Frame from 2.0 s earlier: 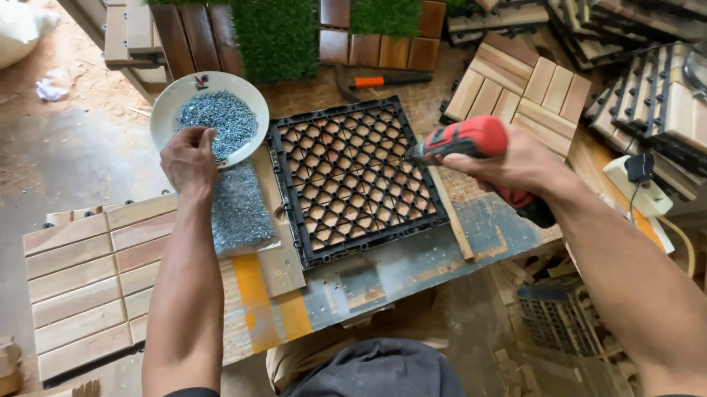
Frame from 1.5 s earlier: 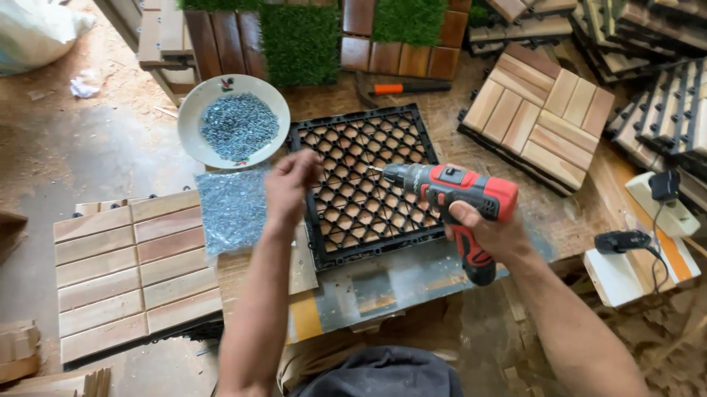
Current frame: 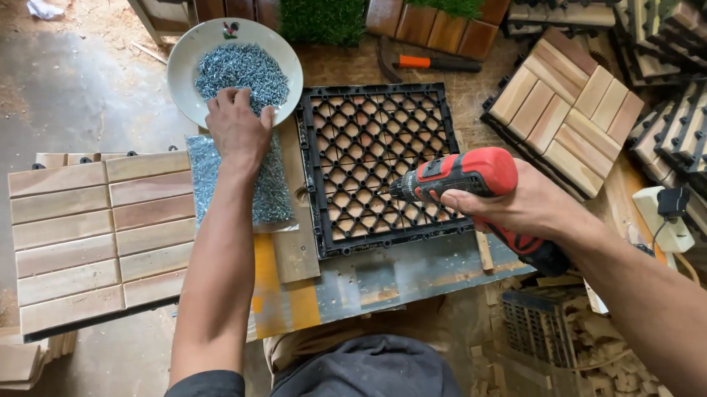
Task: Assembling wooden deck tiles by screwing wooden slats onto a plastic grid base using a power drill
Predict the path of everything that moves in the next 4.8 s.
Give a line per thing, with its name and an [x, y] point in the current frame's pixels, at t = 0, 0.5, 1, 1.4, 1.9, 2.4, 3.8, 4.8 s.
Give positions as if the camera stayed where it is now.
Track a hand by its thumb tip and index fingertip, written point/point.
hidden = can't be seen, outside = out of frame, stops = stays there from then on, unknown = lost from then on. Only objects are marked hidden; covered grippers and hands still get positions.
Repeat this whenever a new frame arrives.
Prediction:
red and black cordless drill: [470, 179] [435, 162] [428, 189] [501, 220] [501, 229] [497, 161] [437, 164] [496, 199]
small metal screw: hidden hidden hidden [371, 170] [379, 173] [396, 166] hidden hidden
left hand: [270, 104]/[247, 91] [271, 102]/[255, 89] [259, 91]/[257, 85] [362, 167]/[359, 165] [367, 166]/[377, 169] [292, 103]/[283, 104] [246, 84]/[248, 77] [379, 137]/[387, 143]
right hand: [444, 199]/[462, 202] [410, 187]/[403, 170] [419, 215]/[398, 186] [479, 235]/[472, 233] [472, 249]/[464, 229] [467, 177]/[481, 191] [411, 198]/[418, 165] [471, 206]/[465, 212]

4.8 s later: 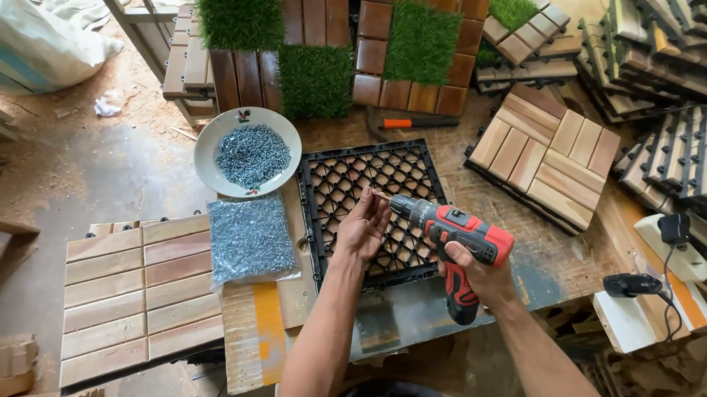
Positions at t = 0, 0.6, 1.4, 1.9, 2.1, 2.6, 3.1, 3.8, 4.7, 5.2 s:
red and black cordless drill: [464, 234] [424, 191] [347, 123] [354, 152] [383, 184] [426, 261] [413, 246] [309, 183] [368, 203] [515, 259]
small metal screw: hidden hidden hidden hidden hidden [354, 211] [338, 215] hidden hidden hidden
left hand: [368, 188]/[376, 194] [334, 185]/[360, 200] [269, 171]/[258, 163] [252, 154]/[252, 155] [288, 170]/[296, 172] [345, 206]/[352, 210] [324, 208]/[330, 214] [358, 233]/[318, 202] [352, 234]/[314, 202] [357, 267]/[329, 228]
right hand: [442, 241]/[439, 247] [424, 214]/[430, 217] [366, 166]/[382, 165] [368, 197]/[379, 178] [389, 204]/[403, 199] [423, 265]/[421, 262] [410, 257]/[411, 211] [333, 207]/[355, 202] [355, 230]/[349, 186] [497, 270]/[501, 224]

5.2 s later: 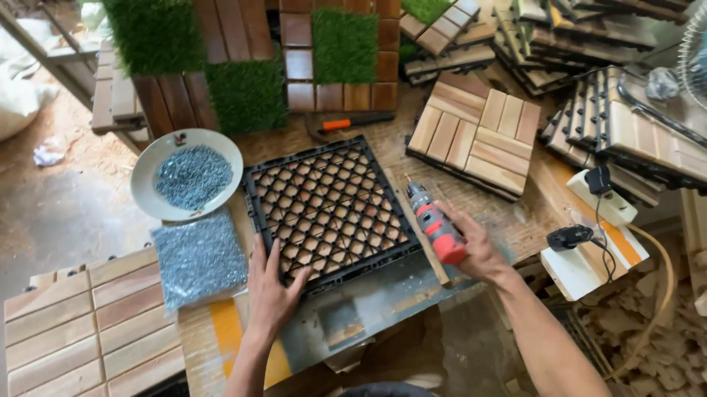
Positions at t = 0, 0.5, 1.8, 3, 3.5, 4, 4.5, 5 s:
red and black cordless drill: [439, 230] [438, 227] [469, 229] stops
wooden deck tile with black plastic grid base: [329, 212] [329, 212] [340, 242] [342, 237] [325, 148] [305, 114] [306, 107] [322, 182]
left hand: [309, 269]/[276, 236] [302, 306]/[276, 265] [313, 344]/[292, 325] [315, 329]/[298, 284] [238, 138]/[227, 129] [269, 163]/[233, 138] [264, 153]/[219, 128] [271, 211]/[246, 200]
right hand: [442, 248]/[437, 204] [468, 243]/[425, 217] [426, 287]/[409, 265] [431, 271]/[395, 244] [403, 108]/[386, 83] [349, 146]/[365, 117] [372, 127]/[382, 108] [383, 190]/[387, 178]

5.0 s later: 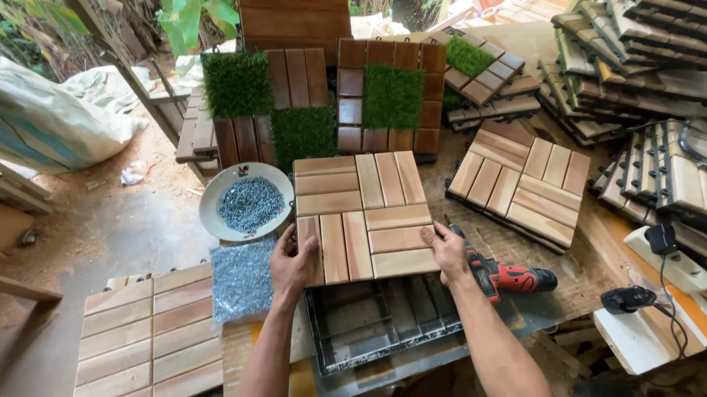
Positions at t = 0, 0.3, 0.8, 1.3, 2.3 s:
wooden deck tile with black plastic grid base: [362, 216] [365, 216] [363, 210] [370, 168] [538, 176]
left hand: [314, 239]/[292, 226] [318, 247]/[294, 228] [315, 258]/[286, 236] [314, 205]/[289, 184] [492, 180]/[459, 158]
right hand: [420, 228]/[425, 217] [424, 234]/[430, 221] [441, 233]/[440, 220] [444, 191]/[446, 180] [587, 215]/[606, 210]

